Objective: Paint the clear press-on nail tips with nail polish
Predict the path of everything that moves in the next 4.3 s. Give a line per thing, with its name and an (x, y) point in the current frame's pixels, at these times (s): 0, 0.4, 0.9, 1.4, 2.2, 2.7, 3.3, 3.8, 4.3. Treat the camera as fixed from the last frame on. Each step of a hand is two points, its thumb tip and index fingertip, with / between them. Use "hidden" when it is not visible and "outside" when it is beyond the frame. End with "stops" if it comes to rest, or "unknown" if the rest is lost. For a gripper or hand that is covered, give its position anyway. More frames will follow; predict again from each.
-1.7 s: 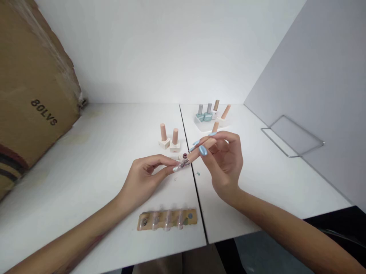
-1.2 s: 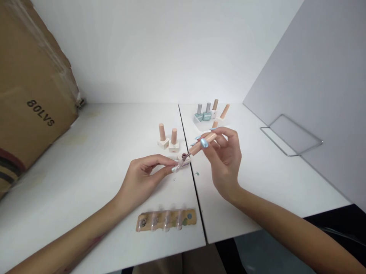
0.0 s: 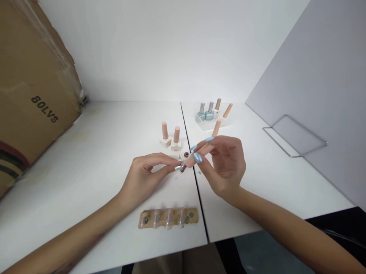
peach nail polish brush cap: (197, 156) (196, 156) (198, 151) (202, 146) (203, 149) (204, 145) (209, 140) (208, 142) (207, 145)
right hand: (199, 156)/(213, 145) (198, 156)/(211, 145) (201, 151)/(213, 140) (204, 147)/(217, 137) (207, 148)/(220, 140) (209, 143)/(219, 136) (213, 139)/(224, 132) (213, 140)/(223, 133) (210, 144)/(222, 135)

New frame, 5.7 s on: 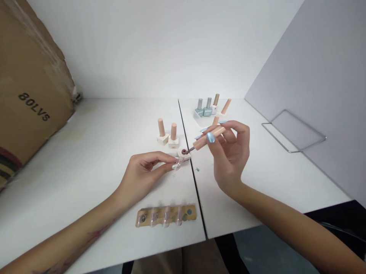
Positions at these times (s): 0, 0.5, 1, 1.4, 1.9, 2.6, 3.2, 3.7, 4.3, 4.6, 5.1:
peach nail polish brush cap: (206, 139) (201, 145) (193, 153) (196, 149) (191, 152) (203, 137) (203, 140) (203, 138) (198, 142) (202, 136) (203, 137)
right hand: (210, 138)/(223, 130) (204, 143)/(219, 134) (197, 152)/(210, 142) (199, 148)/(213, 137) (194, 151)/(206, 140) (207, 136)/(219, 128) (207, 137)/(219, 129) (207, 135)/(217, 128) (202, 137)/(210, 129) (206, 134)/(214, 127) (207, 134)/(216, 127)

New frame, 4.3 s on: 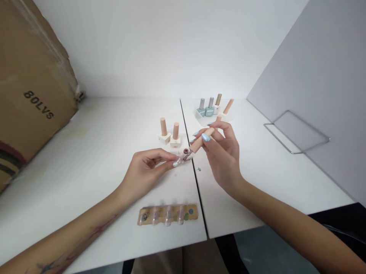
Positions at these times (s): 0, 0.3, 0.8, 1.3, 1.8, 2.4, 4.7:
peach nail polish brush cap: (200, 142) (205, 136) (205, 136) (206, 138) (201, 146) (201, 142) (217, 129)
clear press-on nail tip on small stand: (180, 160) (180, 160) (180, 161) (180, 161) (180, 161) (180, 161) (159, 143)
left hand: (176, 162)/(178, 162) (176, 162)/(178, 163) (176, 162)/(178, 161) (176, 163)/(179, 162) (177, 162)/(180, 162) (177, 162)/(179, 162) (156, 141)/(157, 129)
right hand: (205, 136)/(213, 129) (208, 133)/(217, 126) (210, 134)/(219, 127) (210, 136)/(221, 129) (205, 145)/(217, 134) (205, 143)/(219, 131) (220, 127)/(232, 119)

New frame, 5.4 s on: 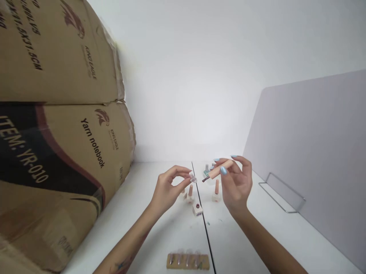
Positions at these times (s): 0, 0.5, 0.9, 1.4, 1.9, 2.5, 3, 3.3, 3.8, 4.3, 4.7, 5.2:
peach nail polish brush cap: (218, 170) (222, 155) (215, 159) (218, 155) (216, 157) (210, 160) (211, 159) (219, 156) (217, 156) (213, 159) (216, 157) (214, 158)
clear press-on nail tip on small stand: (193, 178) (197, 166) (197, 170) stops
left hand: (191, 177)/(191, 174) (194, 167)/(198, 167) (195, 171)/(200, 170) (196, 174)/(200, 172) stops
right hand: (223, 169)/(232, 160) (225, 155)/(234, 145) (218, 159)/(225, 150) (221, 155)/(228, 147) (219, 157)/(226, 147) (212, 162)/(219, 152) (213, 160)/(221, 151) (221, 155)/(231, 147) (219, 155)/(229, 147) (215, 159)/(224, 149) (218, 155)/(226, 147) (216, 157)/(224, 148)

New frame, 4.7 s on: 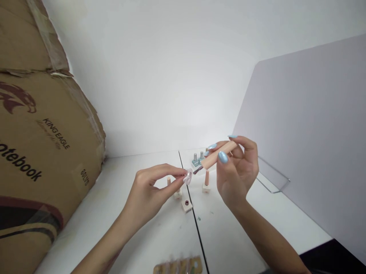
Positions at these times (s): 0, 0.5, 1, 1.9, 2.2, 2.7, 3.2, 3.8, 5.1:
peach nail polish brush cap: (216, 156) (213, 160) (211, 164) (217, 154) (212, 151) (214, 150) (212, 151) (216, 156) (214, 153)
right hand: (218, 154)/(231, 141) (215, 158)/(228, 144) (212, 162)/(227, 149) (219, 153)/(233, 140) (216, 150)/(228, 139) (217, 149)/(227, 137) (216, 149)/(227, 137) (219, 154)/(234, 142) (218, 152)/(232, 141)

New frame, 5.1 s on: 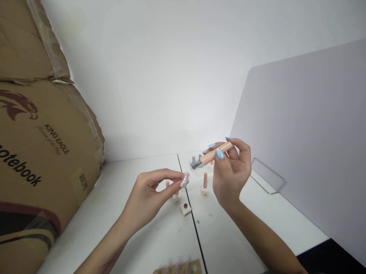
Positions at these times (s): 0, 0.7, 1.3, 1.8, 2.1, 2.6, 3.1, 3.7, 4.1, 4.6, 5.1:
peach nail polish brush cap: (213, 155) (209, 166) (209, 165) (208, 163) (212, 165) (208, 165) (210, 166) (211, 155) (206, 165) (206, 165) (217, 153)
right hand: (217, 153)/(229, 143) (212, 164)/(225, 152) (211, 164)/(226, 153) (209, 164)/(225, 152) (211, 164)/(227, 152) (211, 163)/(223, 150) (213, 164)/(225, 151) (215, 155)/(226, 144) (209, 164)/(218, 152) (210, 162)/(219, 149) (222, 150)/(231, 141)

